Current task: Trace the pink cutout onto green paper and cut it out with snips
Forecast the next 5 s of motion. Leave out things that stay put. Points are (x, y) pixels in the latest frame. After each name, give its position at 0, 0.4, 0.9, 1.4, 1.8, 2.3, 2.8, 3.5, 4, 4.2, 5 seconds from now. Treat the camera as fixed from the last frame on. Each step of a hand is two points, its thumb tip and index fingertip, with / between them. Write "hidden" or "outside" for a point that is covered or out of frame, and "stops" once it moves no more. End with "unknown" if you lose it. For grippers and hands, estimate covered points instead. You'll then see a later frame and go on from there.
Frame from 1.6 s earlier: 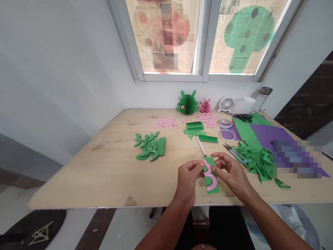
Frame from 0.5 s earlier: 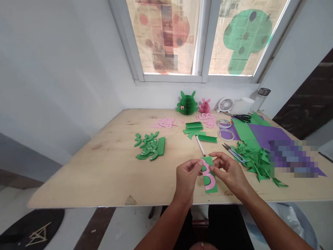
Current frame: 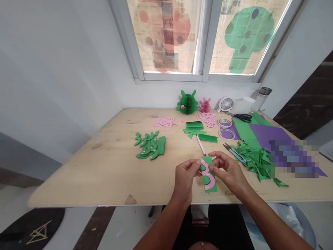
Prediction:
green paper strip with pink 3-shaped cutout: (209, 174) (209, 175) (208, 174) (189, 169) (189, 170) (192, 168) (193, 172) (189, 175) (192, 175) (193, 175) (196, 174)
light blue thread snips: (235, 153) (235, 153) (235, 153) (235, 153) (232, 149) (232, 148) (218, 166) (206, 176) (201, 176) (202, 176) (204, 171)
left hand: (202, 161)/(204, 164) (203, 161)/(205, 165) (202, 161)/(203, 163) (184, 159)/(184, 161) (185, 160)/(185, 162) (186, 156)/(187, 160) (187, 158)/(187, 162) (183, 160)/(184, 163) (188, 160)/(188, 163) (189, 160)/(189, 162) (192, 158)/(192, 160)
right hand: (208, 166)/(208, 156) (208, 167)/(208, 157) (206, 166)/(206, 157) (238, 155)/(235, 153) (237, 155)/(235, 153) (238, 153)/(234, 148) (224, 170)/(216, 168) (210, 175)/(202, 183) (204, 177)/(206, 197) (205, 176)/(208, 196) (207, 174)/(211, 192)

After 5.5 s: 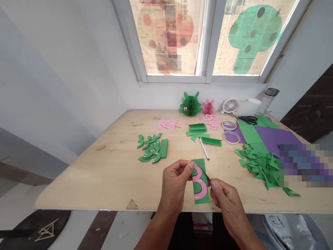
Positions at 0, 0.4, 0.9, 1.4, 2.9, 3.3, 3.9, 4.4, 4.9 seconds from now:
green paper strip with pink 3-shaped cutout: (200, 181) (200, 182) (201, 180) (202, 179) (203, 175) stops
light blue thread snips: (209, 181) (210, 181) (209, 178) (210, 177) (210, 173) stops
left hand: (196, 163)/(196, 167) (197, 164)/(196, 167) (196, 162)/(197, 167) (197, 161)/(197, 165) (199, 158)/(199, 163) stops
right hand: (211, 181)/(211, 198) (211, 181)/(214, 199) (211, 179)/(205, 189) (212, 178)/(205, 189) (213, 173)/(208, 187) stops

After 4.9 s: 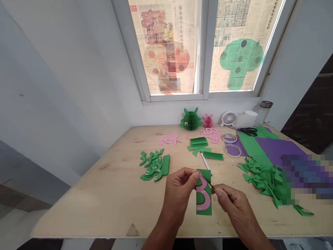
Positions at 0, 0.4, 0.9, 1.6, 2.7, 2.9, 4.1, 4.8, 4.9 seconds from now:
green paper strip with pink 3-shaped cutout: (204, 192) (204, 192) (204, 193) (203, 193) (207, 198) (207, 194) stops
right hand: (215, 188)/(212, 204) (215, 189)/(211, 204) (216, 189)/(211, 204) (216, 188)/(209, 199) (214, 187)/(221, 207) (214, 187)/(219, 206) stops

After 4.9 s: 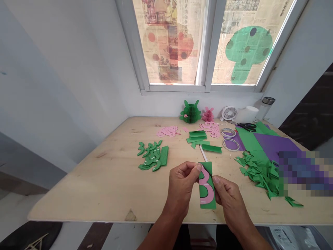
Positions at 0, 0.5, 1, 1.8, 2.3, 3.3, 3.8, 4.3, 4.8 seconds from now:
green paper strip with pink 3-shaped cutout: (207, 185) (207, 185) (206, 187) (206, 188) (205, 189) (204, 192) stops
small triangular green paper offcut: hidden hidden hidden hidden (210, 170) (211, 173) (211, 173) (211, 171) (215, 164)
left hand: (203, 166)/(204, 172) (203, 166)/(203, 172) (204, 167)/(204, 174) (205, 167)/(204, 173) (207, 167)/(205, 174) (207, 169)/(205, 176) (209, 171)/(206, 179) (209, 169)/(206, 176) (209, 169)/(205, 176)
right hand: (212, 178)/(215, 195) (212, 178)/(214, 195) (212, 178)/(216, 195) (213, 178)/(215, 197) (213, 177)/(216, 196) (214, 178)/(221, 197) (214, 177)/(222, 195) (214, 176)/(222, 194) (219, 173)/(209, 181)

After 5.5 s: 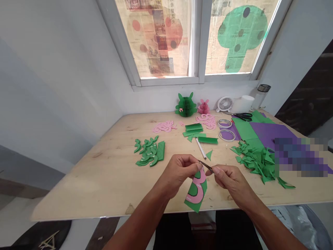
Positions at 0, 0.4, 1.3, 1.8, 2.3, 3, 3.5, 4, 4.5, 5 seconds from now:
light blue thread snips: (210, 168) (210, 168) (210, 167) (213, 168) (213, 171) (213, 171) (213, 172) (213, 173) (208, 172) (204, 179)
left hand: (206, 165)/(201, 172) (205, 166)/(201, 172) (205, 166)/(201, 173) (204, 164)/(202, 170) (205, 167)/(203, 173) (204, 171)/(203, 175) (204, 173)/(204, 175) (205, 174)/(203, 177) (199, 172)/(197, 177) (198, 173)/(197, 177)
right hand: (212, 167)/(205, 177) (213, 166)/(207, 178) (212, 165)/(207, 178) (206, 171)/(203, 175) (203, 174)/(207, 182) (202, 175)/(208, 183) (201, 176)/(207, 184) (201, 176)/(206, 184) (208, 173)/(204, 181) (205, 180)/(202, 191)

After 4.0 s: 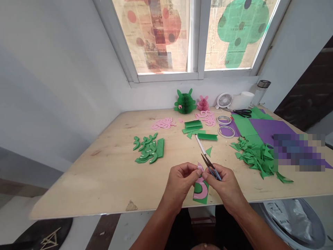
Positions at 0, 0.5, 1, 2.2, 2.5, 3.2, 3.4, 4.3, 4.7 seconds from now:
green paper strip with pink 3-shaped cutout: (201, 185) (197, 183) (197, 184) (199, 186) (198, 187) (198, 188) (199, 188) (201, 191) (203, 192)
light blue thread snips: (213, 169) (208, 168) (204, 175) (206, 178) (207, 179) stops
left hand: (205, 170)/(203, 174) (200, 168)/(198, 173) (198, 169)/(197, 173) (200, 171)/(198, 175) (200, 171)/(198, 175) (199, 173)/(197, 177) (200, 173)/(197, 177) (202, 175)/(201, 180) (203, 176)/(202, 181)
right hand: (201, 173)/(206, 180) (209, 170)/(204, 178) (205, 176)/(202, 187) (207, 178)/(209, 192) (208, 180)/(213, 196) (207, 182)/(209, 197) (208, 182)/(211, 198) (207, 181)/(208, 197) (208, 181)/(208, 197)

